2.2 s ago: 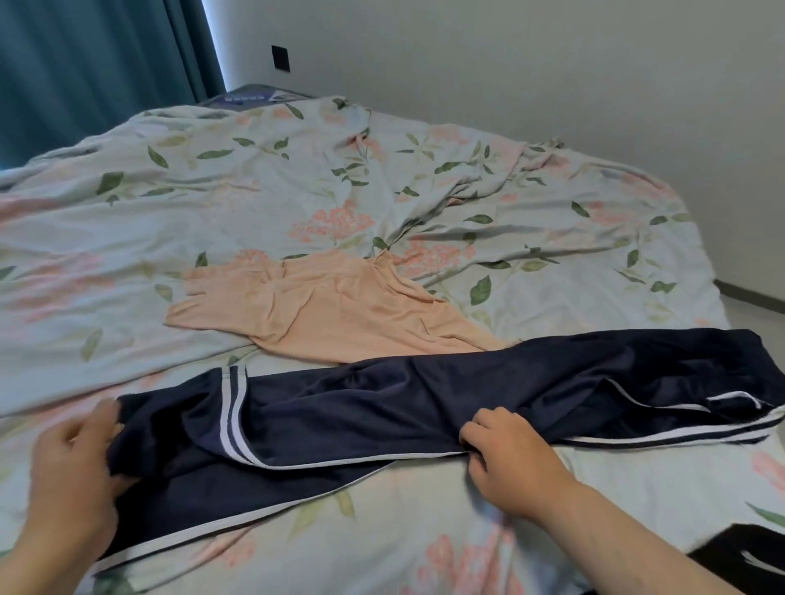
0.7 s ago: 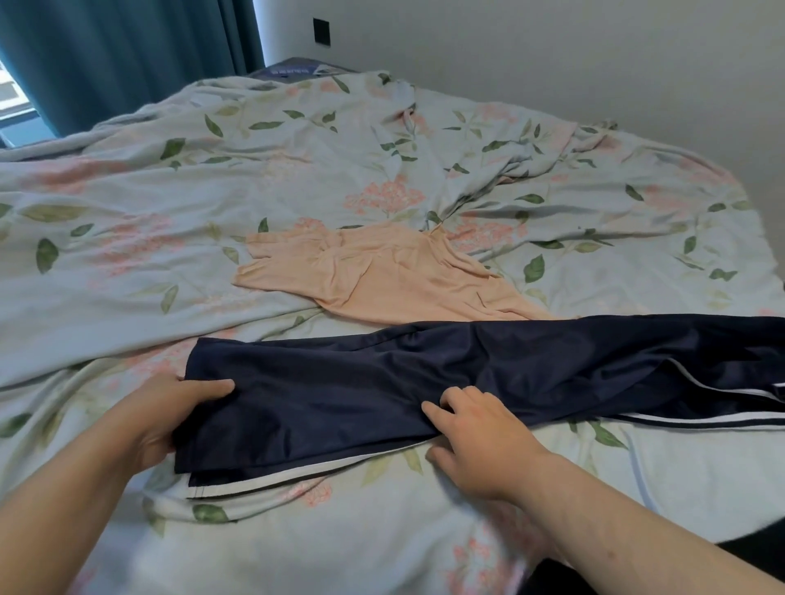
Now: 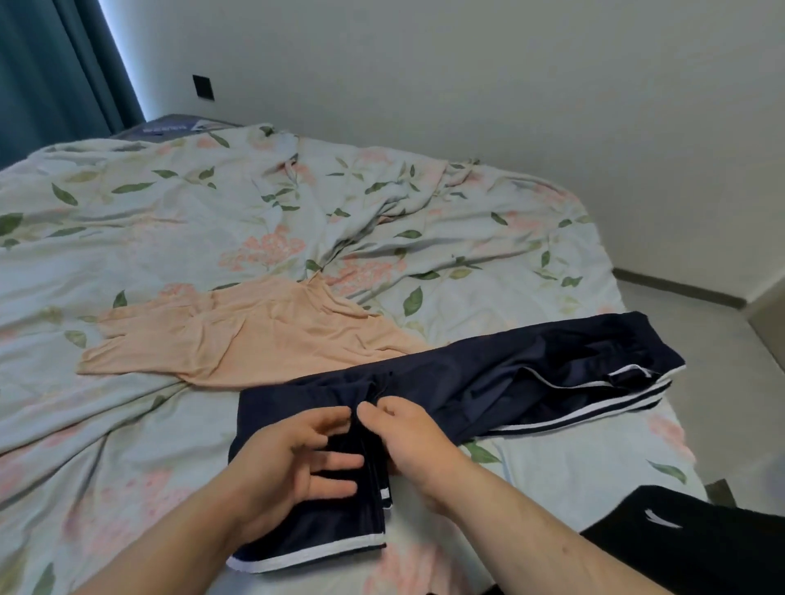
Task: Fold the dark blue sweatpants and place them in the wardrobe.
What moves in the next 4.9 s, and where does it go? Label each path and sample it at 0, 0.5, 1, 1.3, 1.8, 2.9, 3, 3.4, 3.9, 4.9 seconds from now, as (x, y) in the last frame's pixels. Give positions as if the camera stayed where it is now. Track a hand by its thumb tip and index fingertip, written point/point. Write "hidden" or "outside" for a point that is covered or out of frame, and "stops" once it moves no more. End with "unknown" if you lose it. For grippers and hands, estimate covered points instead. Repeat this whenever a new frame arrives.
dark blue sweatpants with white stripes: (435, 386) (470, 386) (481, 374) (472, 378) (476, 385) (492, 387) (490, 390) (485, 389) (480, 399) (530, 380)
left hand: (320, 441)/(351, 413) (412, 418)/(440, 400) (492, 501)/(456, 428) (423, 437)/(410, 420) (441, 462)/(409, 436) (473, 443)/(457, 422) (459, 421)/(442, 408) (438, 392)/(400, 381) (473, 456)/(454, 395) (442, 393)/(436, 386)
right hand: (354, 405)/(367, 430) (493, 404)/(477, 395) (540, 396)/(526, 375) (542, 396)/(531, 365) (582, 410)/(562, 402) (536, 414)/(534, 393) (530, 423)/(531, 385) (507, 399)/(529, 432) (488, 437)/(493, 432) (652, 330)/(657, 330)

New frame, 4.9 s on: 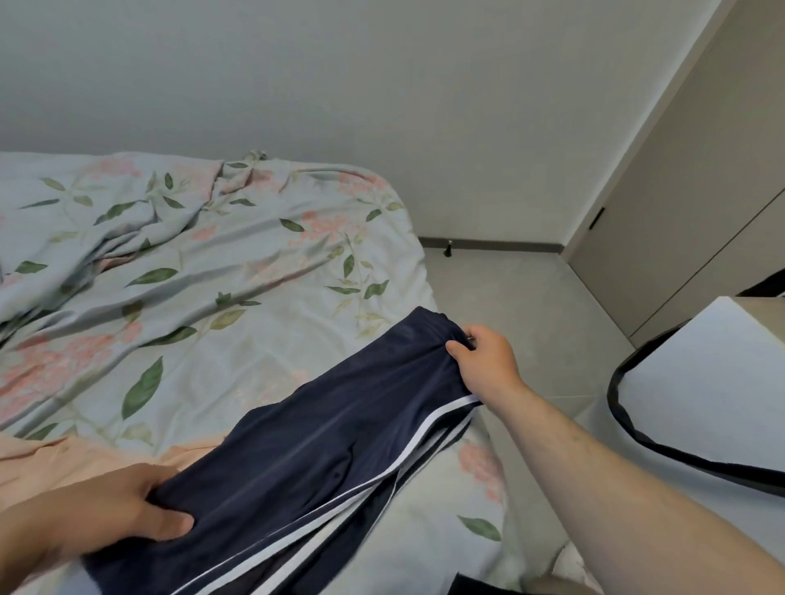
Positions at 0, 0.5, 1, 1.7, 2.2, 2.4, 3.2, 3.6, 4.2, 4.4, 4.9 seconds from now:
dark blue sweatpants with white stripes: (313, 460) (304, 466) (321, 460) (257, 484) (249, 503) (254, 510) (248, 519) (256, 513) (326, 531) (350, 492) (393, 488)
right hand: (449, 342)/(451, 344) (443, 358)/(449, 361) (468, 368)/(473, 363) (440, 439)/(443, 449) (445, 478)/(443, 478) (446, 480)/(446, 473) (265, 529)/(287, 452) (283, 516)/(304, 448) (345, 464)/(304, 474) (391, 472)/(356, 478) (458, 463)/(455, 454)

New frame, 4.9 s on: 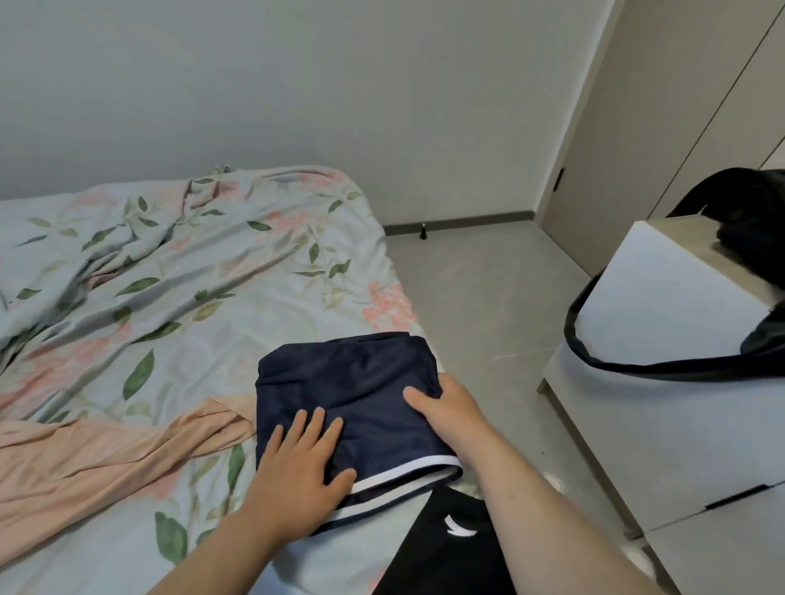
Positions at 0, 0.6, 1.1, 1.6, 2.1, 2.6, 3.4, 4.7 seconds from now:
dark blue sweatpants with white stripes: (356, 417) (347, 429) (380, 426) (572, 379) (553, 244) (584, 128) outside outside
left hand: (349, 457)/(335, 403) (291, 423)/(298, 421) (310, 404)/(318, 403) (484, 332)/(494, 317) (497, 225)/(492, 217) (526, 108)/(517, 104) outside outside
right hand: (406, 388)/(406, 383) (398, 397)/(401, 395) (458, 397)/(446, 388) (705, 371)/(669, 352) (621, 224)/(617, 211) (647, 121)/(639, 108) outside outside

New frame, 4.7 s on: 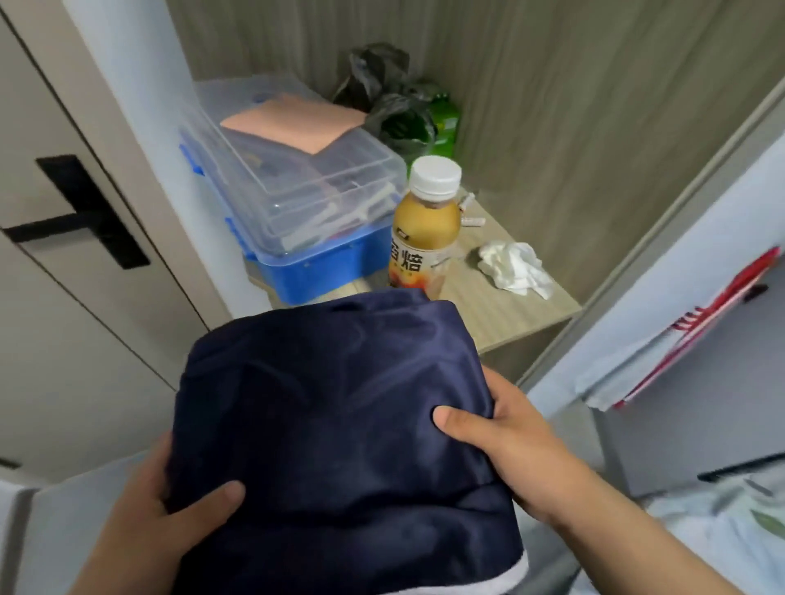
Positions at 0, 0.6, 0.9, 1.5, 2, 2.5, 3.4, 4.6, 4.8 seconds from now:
dark blue sweatpants with white stripes: (343, 448) (689, 509) outside outside outside outside outside outside outside
left hand: (247, 503)/(227, 419) (568, 486)/(586, 395) (764, 462)/outside outside outside outside outside outside outside
right hand: (433, 414)/(426, 371) outside outside outside outside outside outside outside outside

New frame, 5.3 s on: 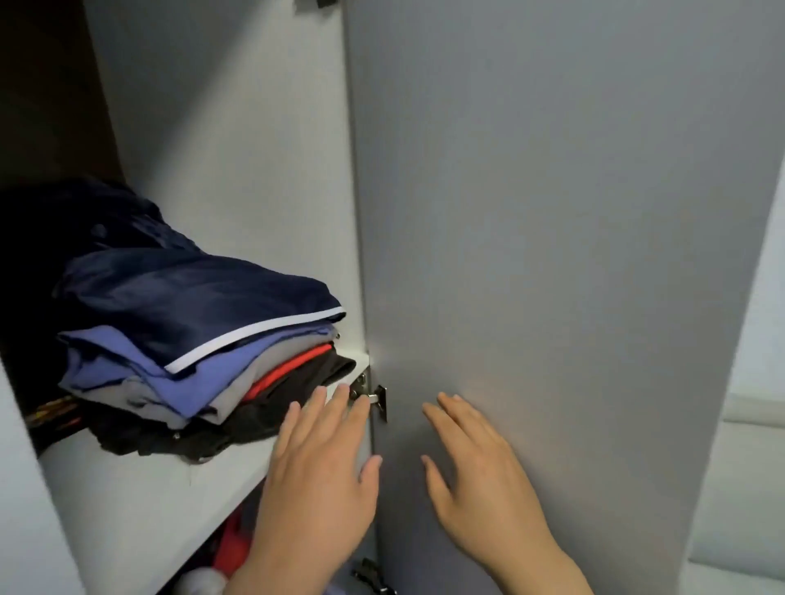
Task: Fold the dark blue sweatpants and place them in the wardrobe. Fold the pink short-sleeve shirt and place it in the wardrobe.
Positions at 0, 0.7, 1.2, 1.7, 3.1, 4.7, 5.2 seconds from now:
left hand: (371, 488)/(359, 415) outside outside unknown
right hand: (428, 480)/(429, 420) outside unknown

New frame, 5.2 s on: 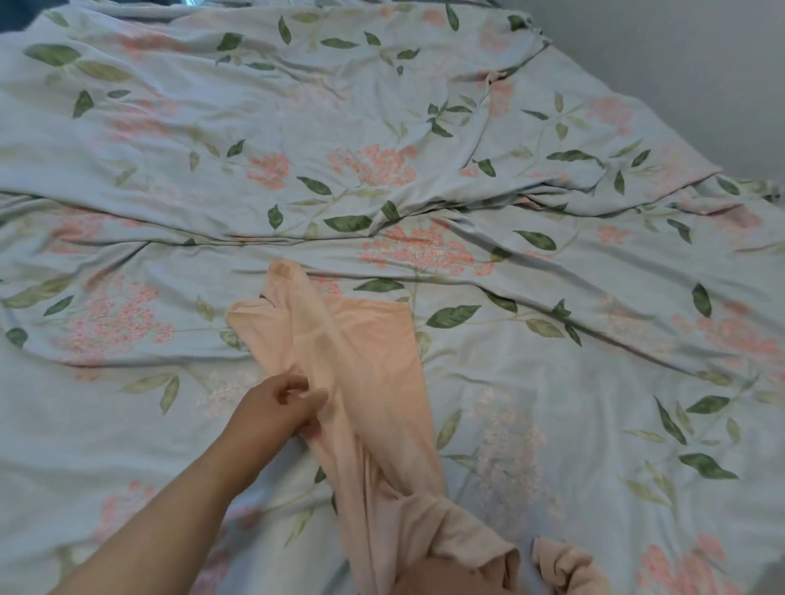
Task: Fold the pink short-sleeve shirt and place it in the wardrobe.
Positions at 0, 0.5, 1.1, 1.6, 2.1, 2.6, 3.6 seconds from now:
peach pink shirt: hidden hidden (295, 506) (280, 509) (338, 460) (346, 444) (335, 493)

